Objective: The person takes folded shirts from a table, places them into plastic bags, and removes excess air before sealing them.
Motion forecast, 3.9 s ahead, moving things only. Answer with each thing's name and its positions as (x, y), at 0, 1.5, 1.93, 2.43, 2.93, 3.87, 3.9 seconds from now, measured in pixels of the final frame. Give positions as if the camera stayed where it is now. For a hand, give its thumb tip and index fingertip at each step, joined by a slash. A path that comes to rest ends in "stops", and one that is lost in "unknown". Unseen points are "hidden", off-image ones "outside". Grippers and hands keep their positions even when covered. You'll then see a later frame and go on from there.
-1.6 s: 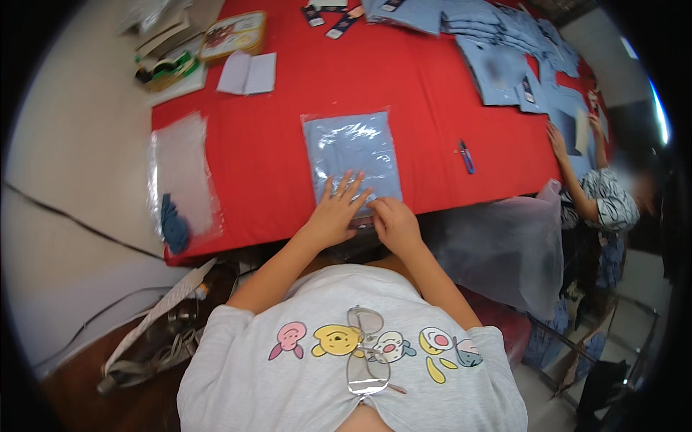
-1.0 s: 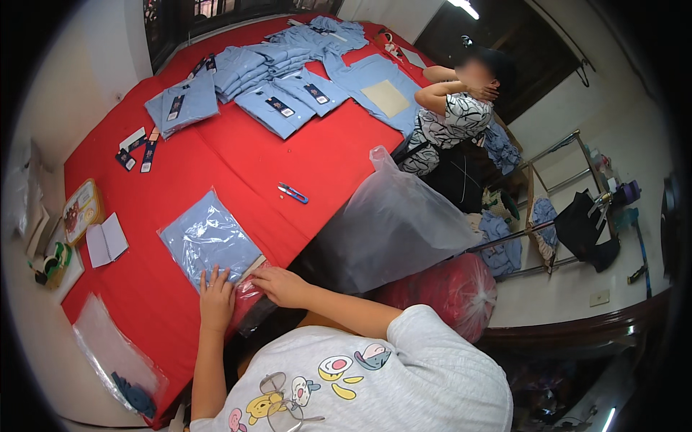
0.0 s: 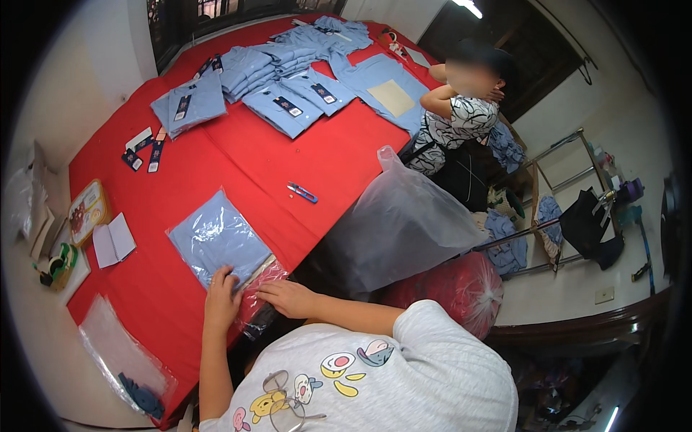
left hand: (243, 295)/(234, 282) (241, 289)/(236, 284) (262, 307)/(257, 304) (221, 232)/(214, 212) (225, 236)/(214, 214) (217, 256)/(205, 237) (217, 256)/(204, 237)
right hand: (275, 305)/(258, 295) (250, 296)/(233, 279) (223, 284)/(205, 264) (234, 297)/(215, 282) (265, 322)/(250, 315) (219, 252)/(210, 225) (218, 252)/(209, 225)

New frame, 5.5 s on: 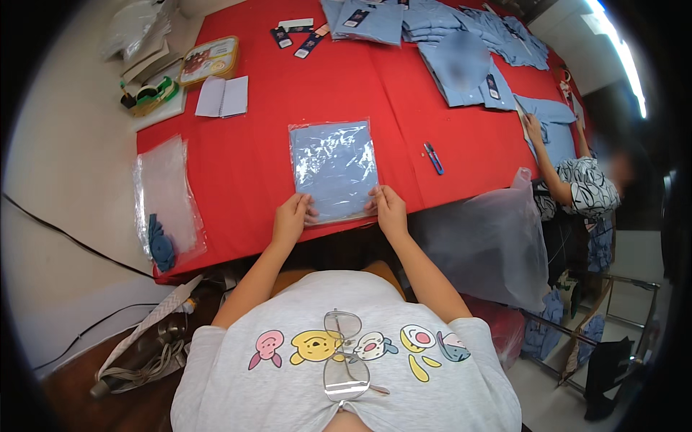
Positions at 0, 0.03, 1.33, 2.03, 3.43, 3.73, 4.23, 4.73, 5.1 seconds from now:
folded blue shirt in clear plastic bag: (334, 172) (333, 172) (336, 168) (328, 155) (362, 18) stops
folded blue shirt with tag: (454, 76) (454, 76) (454, 76) (454, 76) (454, 76) (452, 70) (405, 82) (280, 156) (278, 154)
folded blue shirt with tag: (496, 86) (496, 86) (496, 86) (496, 86) (482, 80) (478, 83) (464, 93) (403, 93) (391, 87)
left hand: (306, 196)/(312, 205) (306, 195)/(311, 204) (350, 169)/(352, 147) (333, 198)/(333, 173) (413, 86)/(407, 90) (444, 84)/(434, 87) (382, 101)/(376, 96) (276, 179)/(268, 173) (184, 207)/(172, 206)
right hand: (375, 190)/(369, 196) (375, 187)/(371, 196) (360, 219)/(343, 194) (359, 191)/(348, 166) (481, 80)/(497, 85) (479, 85)/(494, 87) (463, 92)/(480, 94) (409, 87)/(430, 86) (392, 112)/(399, 98)

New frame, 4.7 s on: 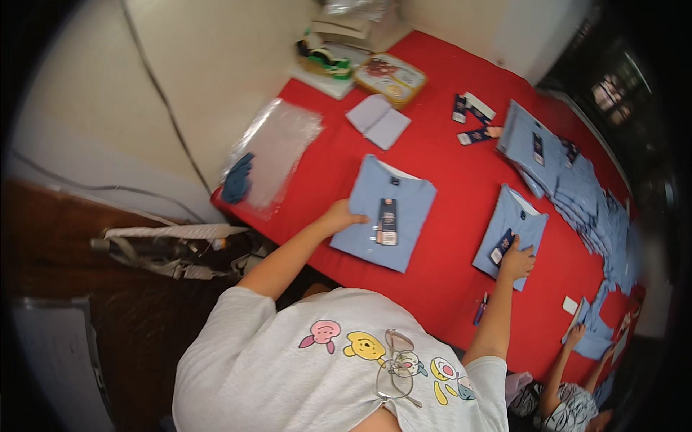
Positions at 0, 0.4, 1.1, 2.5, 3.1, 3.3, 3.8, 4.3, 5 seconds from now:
folded blue shirt with tag: (384, 213) (384, 212) (384, 212) (407, 276) (401, 270) (396, 261) (394, 250) stops
clear plastic bag: (272, 153) (277, 149) (357, 208) (462, 341) (456, 369) (450, 362) (453, 307) (456, 338) (414, 270)
blue thread snips: (481, 309) (481, 309) (481, 309) (481, 309) (481, 309) (481, 309) (481, 309) (476, 311) (426, 239)
left hand: (366, 220)/(365, 208) (282, 169)/(274, 160) (347, 265)/(346, 260) (360, 284)/(350, 273) (432, 291)/(452, 278) (434, 270)/(448, 252) (403, 237)/(409, 223) (406, 211)/(409, 210) (406, 217)/(411, 210)
right hand: (518, 236)/(533, 248) (488, 251)/(503, 244) (365, 217)/(368, 207) (483, 344)/(472, 334) (467, 374)/(458, 364) (459, 366)/(448, 356) (473, 304)/(467, 303) (471, 321)/(478, 322) (422, 243)/(428, 250)

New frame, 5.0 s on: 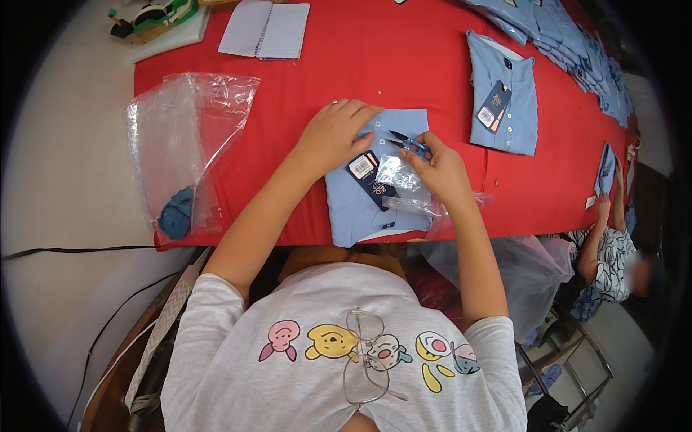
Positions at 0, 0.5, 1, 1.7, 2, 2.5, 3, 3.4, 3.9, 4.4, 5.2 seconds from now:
clear plastic bag: (416, 191) (415, 188) (413, 175) (400, 220) (399, 220) (400, 220) (399, 220) (418, 200) (427, 177) (425, 177) (466, 209)
blue thread snips: (410, 144) (395, 136) (420, 128) (389, 169) (388, 168) (390, 168) (390, 168) (415, 153) (398, 133) (397, 132) (475, 175)
left hand: (371, 129)/(373, 117) (371, 125)/(367, 121) (361, 169)/(360, 163) (376, 125)/(371, 121) (373, 119)/(370, 116) (374, 127)/(373, 122) (366, 120)/(366, 115) (375, 137)/(369, 118) (378, 142)/(371, 121) (378, 143)/(371, 122) (333, 79)/(328, 79)
right hand: (408, 150)/(418, 153) (390, 145)/(404, 147) (413, 133)/(420, 138) (383, 178)/(394, 177) (383, 178)/(393, 176) (384, 178)/(393, 175) (385, 178)/(394, 175) (408, 161)/(420, 156) (396, 142)/(407, 130) (397, 139)/(405, 132) (482, 181)/(490, 171)

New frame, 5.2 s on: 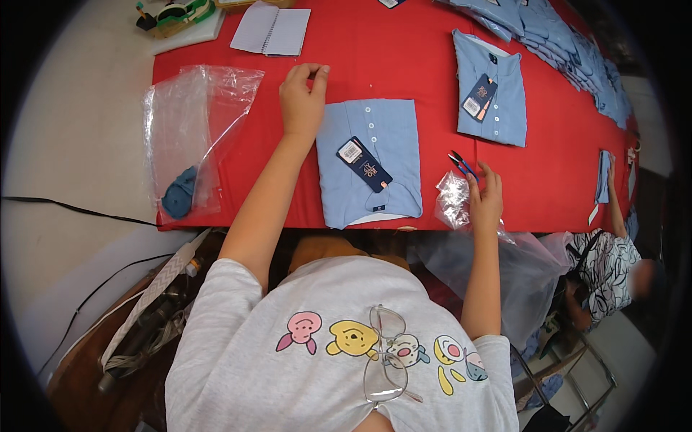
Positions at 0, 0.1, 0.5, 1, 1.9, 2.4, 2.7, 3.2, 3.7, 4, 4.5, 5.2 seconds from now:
clear plastic bag: (457, 202) (460, 206) (443, 270) (457, 207) (478, 228) (464, 268) (448, 273) (467, 257) (437, 251) (403, 250) (338, 243) (379, 124)
left hand: (328, 74)/(325, 75) (317, 91)/(314, 89) (389, 262)/(388, 224) (443, 232)/(442, 225) (451, 223)/(461, 206) (443, 263)/(458, 254) (421, 268)/(441, 262) (419, 279)/(425, 260) (393, 264)/(387, 257) (386, 261)/(384, 256) (288, 250)/(281, 245) (320, 115)/(310, 91)
right hand: (472, 174)/(481, 165) (475, 181)/(483, 174) (441, 251)/(439, 241) (500, 239)/(493, 203) (544, 245)/(562, 236) (477, 249)/(472, 240) (479, 242)/(476, 236) (540, 226)/(532, 220) (539, 232)/(532, 214) (435, 217)/(448, 200) (440, 186)/(434, 185) (400, 187)/(389, 163)

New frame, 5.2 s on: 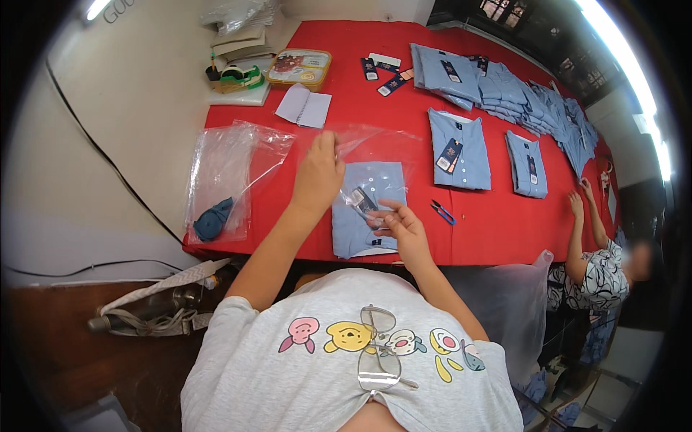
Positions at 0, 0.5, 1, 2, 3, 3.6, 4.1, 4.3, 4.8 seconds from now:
clear plastic bag: (375, 167) (362, 89) (382, 118) (361, 142) (374, 155) (372, 119) (388, 115) stops
left hand: (338, 161)/(334, 143) (357, 141)/(336, 130) (358, 162)/(365, 145) (331, 205)/(331, 201) (347, 207)/(358, 191) (370, 146)/(373, 137) (364, 152)/(361, 143) (387, 180)/(385, 168) (379, 171)/(373, 165)
right hand: (391, 213)/(383, 199) (390, 159)/(389, 145) (399, 172)/(394, 164) (398, 192)/(393, 183) (412, 220)/(408, 209) (400, 157)/(402, 143) (405, 158)/(406, 158) (400, 155)/(401, 154) (406, 168)/(403, 163)

